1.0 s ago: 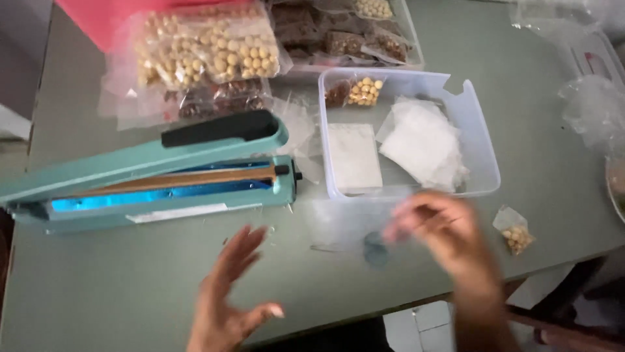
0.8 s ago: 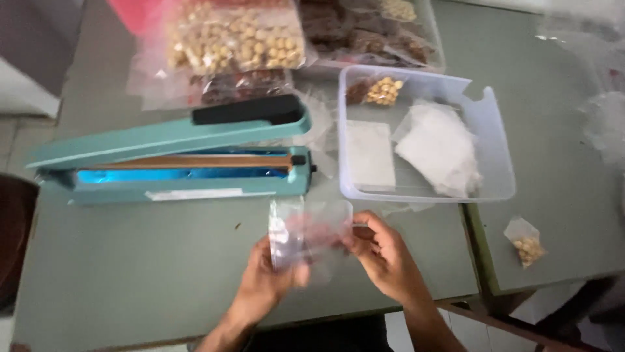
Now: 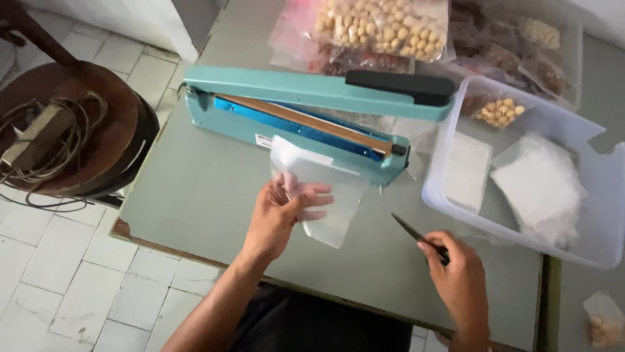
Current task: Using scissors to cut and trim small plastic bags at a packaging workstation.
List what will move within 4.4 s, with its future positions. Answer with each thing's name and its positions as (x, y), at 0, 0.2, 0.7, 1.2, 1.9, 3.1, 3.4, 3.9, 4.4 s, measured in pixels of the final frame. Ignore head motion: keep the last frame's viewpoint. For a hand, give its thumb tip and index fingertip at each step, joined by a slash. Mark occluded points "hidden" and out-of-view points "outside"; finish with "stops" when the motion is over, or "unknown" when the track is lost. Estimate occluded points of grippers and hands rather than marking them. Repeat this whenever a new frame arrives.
small clear plastic bag: (318, 194) (317, 187) (319, 189) (354, 193) (350, 182) (357, 186) (353, 186) (351, 188) (355, 190)
scissors with black and green handles: (424, 242) (416, 244) (394, 246) (397, 238) (375, 228) (372, 225) (386, 223) (373, 226) (386, 216)
left hand: (313, 190)/(297, 199) (321, 198)/(309, 190) (322, 199)/(312, 180) (330, 200)/(329, 205) (327, 199)/(323, 181) (341, 208)/(349, 200) (341, 212)/(337, 183) (328, 196)/(328, 173) (338, 201)/(336, 182)
right hand: (420, 246)/(423, 244) (413, 250)/(413, 239) (390, 252)/(390, 235) (398, 253)/(409, 237) (390, 242)/(403, 221) (403, 252)/(422, 230) (415, 248)/(435, 227) (404, 252)/(425, 230) (416, 241)/(440, 219)

